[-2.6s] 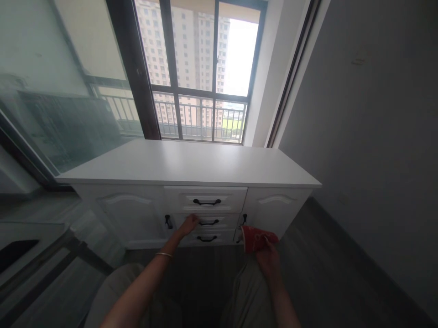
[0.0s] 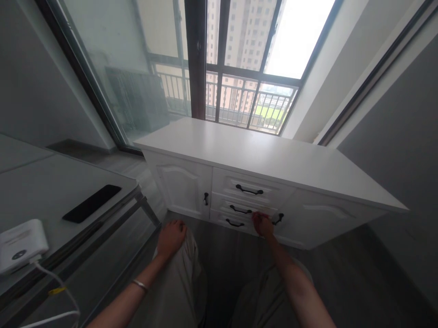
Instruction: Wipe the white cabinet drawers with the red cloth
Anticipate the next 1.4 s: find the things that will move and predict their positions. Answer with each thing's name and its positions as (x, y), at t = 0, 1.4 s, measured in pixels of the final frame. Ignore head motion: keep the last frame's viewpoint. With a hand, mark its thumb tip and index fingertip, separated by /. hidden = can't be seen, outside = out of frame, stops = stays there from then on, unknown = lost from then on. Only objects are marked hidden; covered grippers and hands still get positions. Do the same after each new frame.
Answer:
red cloth: (257, 220) (297, 213)
right hand: (256, 219)/(256, 221) (305, 211)/(305, 208)

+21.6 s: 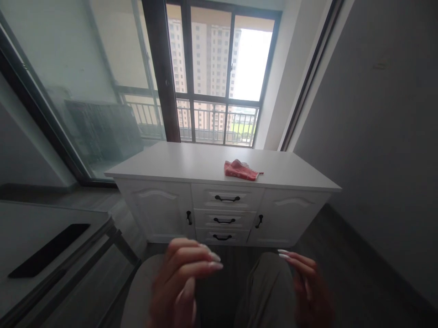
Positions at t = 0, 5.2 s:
red cloth: (241, 170) (229, 167)
left hand: (206, 267)/(216, 256) (156, 256)/(151, 254)
right hand: (293, 278)/(286, 266) (218, 175)/(221, 165)

